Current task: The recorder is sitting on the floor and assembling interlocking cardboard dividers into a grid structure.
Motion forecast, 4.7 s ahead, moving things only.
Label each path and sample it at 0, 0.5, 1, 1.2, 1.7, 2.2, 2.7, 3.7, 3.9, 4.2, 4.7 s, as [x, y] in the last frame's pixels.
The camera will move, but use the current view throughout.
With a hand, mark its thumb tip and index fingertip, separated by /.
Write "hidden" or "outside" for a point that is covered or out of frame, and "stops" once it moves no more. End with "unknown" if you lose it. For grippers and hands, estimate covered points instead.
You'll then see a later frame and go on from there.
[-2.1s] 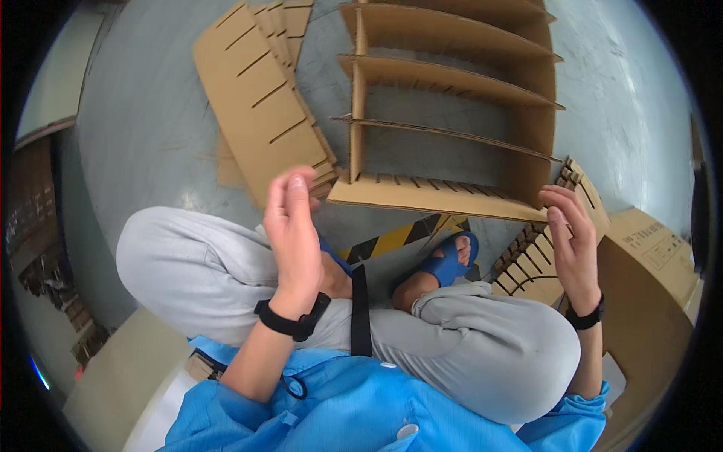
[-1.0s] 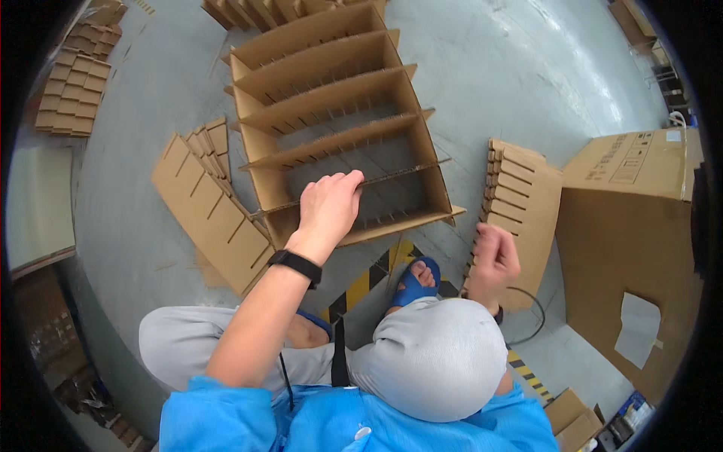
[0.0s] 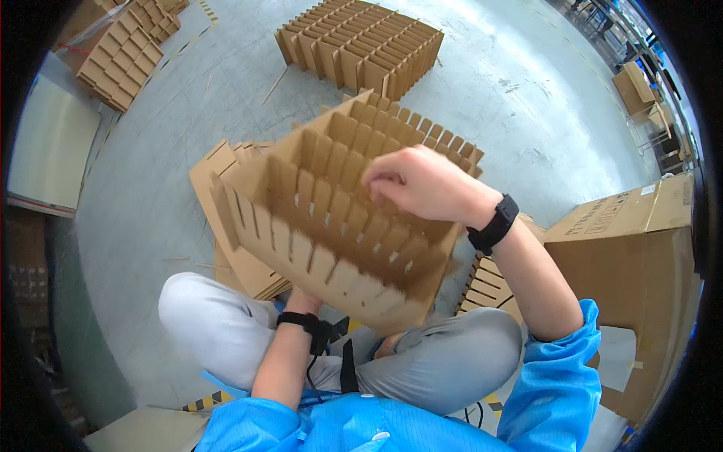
cardboard divider grid: [345, 209] [363, 225] [383, 217] [384, 194] [388, 198] stops
slotted cardboard sheet: [220, 209] [220, 209] [220, 209] [220, 209] [220, 209] [251, 215] [242, 213] [496, 172] [481, 192] [492, 189] [485, 184]
left hand: [309, 253]/[327, 244] [337, 302]/[345, 299] [312, 222]/[308, 212] [304, 213]/[290, 202] [245, 221]/[228, 228] [259, 244]/[228, 247] [258, 233]/[229, 238] [403, 254]/[397, 252] [398, 259]/[391, 261] [399, 258]/[394, 260] [400, 251]/[396, 253]
right hand: [380, 186]/[372, 184] [451, 227]/[477, 212] [449, 230]/[459, 217] [456, 189]/[460, 174] [472, 165]/[477, 148] [394, 196]/[385, 176] [344, 205]/[335, 193] [516, 139]/[510, 133] [497, 163]/[496, 153] stops

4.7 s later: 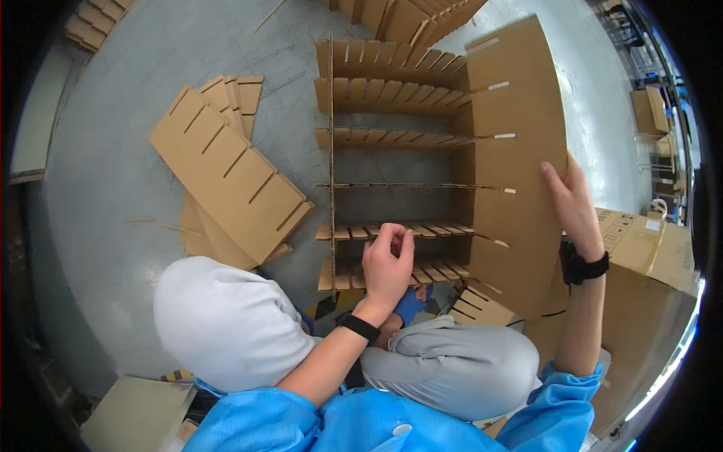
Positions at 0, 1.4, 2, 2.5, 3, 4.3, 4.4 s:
cardboard divider grid: [401, 169] [391, 169] [395, 171] [389, 176] [385, 181] stops
slotted cardboard sheet: [517, 175] [485, 161] [481, 170] [478, 180] [484, 204] [478, 176] [473, 177]
left hand: [409, 233]/[404, 235] [420, 101]/[413, 75] [417, 107]/[416, 85] [416, 102]/[413, 78] unknown
right hand: [548, 162]/[543, 144] [498, 110]/[498, 118] [488, 104]/[495, 113] [481, 121]/[494, 104] [493, 233]/[495, 209] [455, 107]/[476, 83] [453, 118]/[472, 92]

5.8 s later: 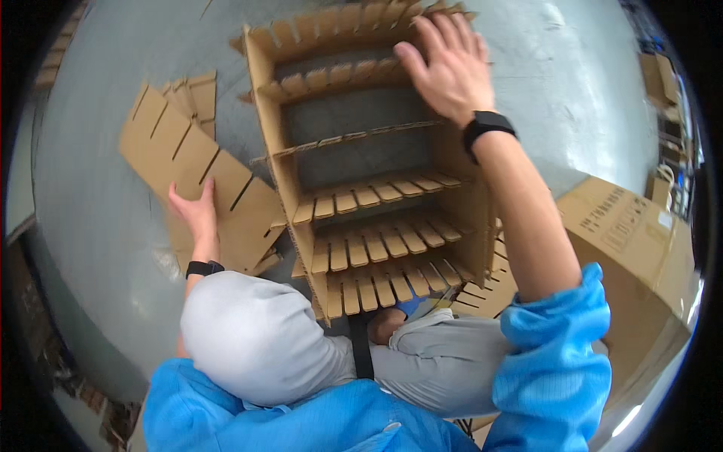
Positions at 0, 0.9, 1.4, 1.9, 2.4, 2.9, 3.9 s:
slotted cardboard sheet: [465, 158] [466, 138] stops
slotted cardboard sheet: [201, 175] [213, 170] [213, 176] [205, 172] [196, 166] [168, 195] [544, 154]
stack of slotted cardboard sheets: [201, 183] [212, 178] [215, 185] [217, 177] [206, 168] [192, 178] [196, 176]
left hand: [213, 178]/[176, 181] [214, 188]/[189, 185] [222, 208]/[202, 196] [222, 202]/[201, 191] [201, 208]/[193, 201] [159, 217]/[149, 198] [447, 213]/[442, 180]
right hand: [407, 53]/[429, 19] [440, 191]/[461, 149] [418, 40]/[428, 6] [402, 11]/outside [237, 179]/[259, 140] [185, 201]/[209, 156] [592, 172]/[570, 151]

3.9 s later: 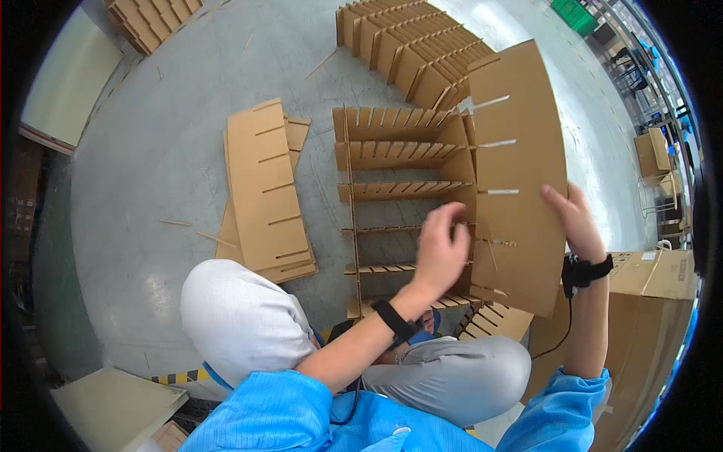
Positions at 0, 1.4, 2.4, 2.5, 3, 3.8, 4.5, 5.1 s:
cardboard divider grid: [409, 209] [401, 220] [395, 220] [397, 219] [399, 222] [414, 230] [407, 228] [404, 220]
slotted cardboard sheet: [520, 186] [464, 208] [468, 206] [473, 206] [470, 220] [460, 234] [458, 238] [454, 222]
left hand: [462, 227]/[459, 206] [418, 148]/[407, 133] [418, 151]/[410, 148] [420, 148]/[412, 145] [416, 152]/[408, 150] [464, 229]/[469, 197] [450, 248]/[461, 218] [448, 248]/[457, 219]
right hand: [548, 185]/[537, 183] [465, 153]/[471, 152] [479, 161]/[487, 163] [486, 151]/[490, 153] [473, 154]/[483, 157] [461, 332]/[470, 316] [469, 314]/[473, 304] [463, 312]/[466, 309]

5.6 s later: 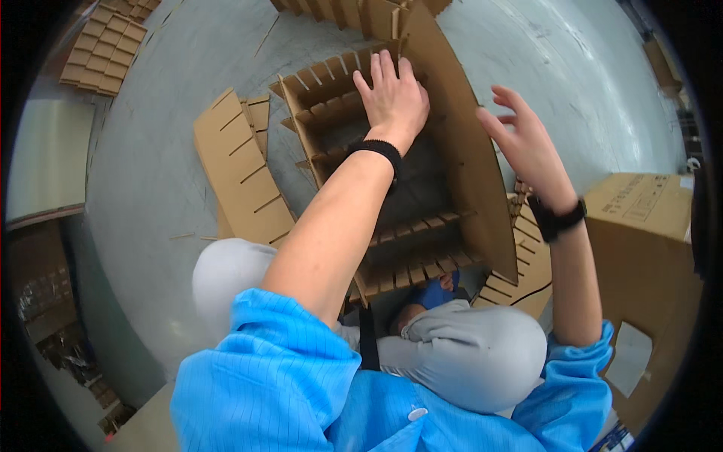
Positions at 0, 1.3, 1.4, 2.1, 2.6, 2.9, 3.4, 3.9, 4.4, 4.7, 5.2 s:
cardboard divider grid: [378, 175] [391, 162] [387, 167] [383, 172] [379, 176] [381, 175] [379, 175] [377, 175] [392, 184] [395, 179] [391, 173]
slotted cardboard sheet: [465, 147] [503, 121] [483, 113] [468, 115] [463, 123] [469, 122] [471, 121] [463, 144] [469, 158] [469, 158] [458, 137]
left hand: [412, 82]/[399, 59] [419, 104]/[415, 77] [419, 106]/[416, 78] [416, 104]/[415, 76] [414, 104]/[414, 78] [418, 106]/[417, 79] [416, 105]/[416, 82] [412, 108]/[413, 82] [402, 74]/[391, 50] [379, 41]/[362, 21] [402, 71]/[401, 68]
right hand: [484, 110]/[496, 92] [534, 103]/[538, 90] [500, 86]/[503, 78] [488, 93]/[492, 81] [471, 75]/[474, 64] [479, 91]/[480, 78] [489, 89]/[490, 75] [443, 81]/[454, 78] [477, 132]/[481, 121] [532, 294]/[528, 289] [483, 298]/[492, 289]

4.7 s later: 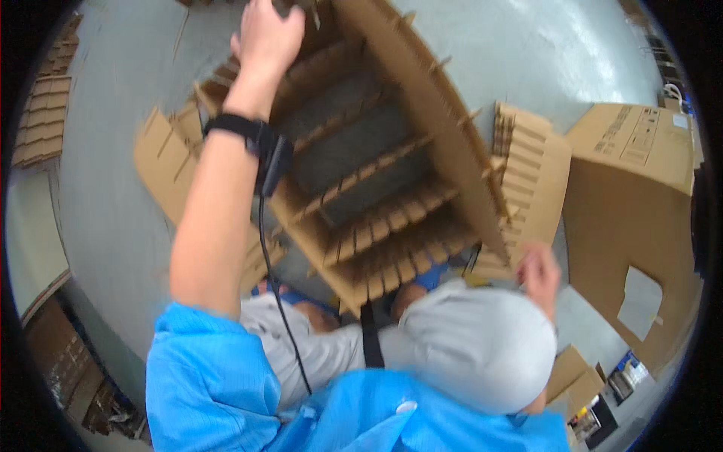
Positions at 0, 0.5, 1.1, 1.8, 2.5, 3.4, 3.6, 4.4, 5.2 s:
cardboard divider grid: [350, 158] [344, 154] [346, 166] [331, 161] [348, 168] [342, 191] [353, 184] [359, 177] [341, 165]
slotted cardboard sheet: [427, 113] [413, 100] [439, 111] [451, 95] [450, 102] [428, 129] [428, 135] [423, 147] [403, 119]
left hand: [294, 7]/outside [331, 34]/[329, 30] [345, 36]/[344, 38] [357, 36]/[359, 39] [327, 47]/[342, 42] outside outside outside [308, 20]/[288, 18]
right hand: [529, 256]/[523, 249] [476, 267]/[484, 255] outside outside [363, 3]/outside [462, 204]/[477, 160] [458, 216]/[472, 169] [343, 60]/[352, 11] [361, 92]/[355, 47]

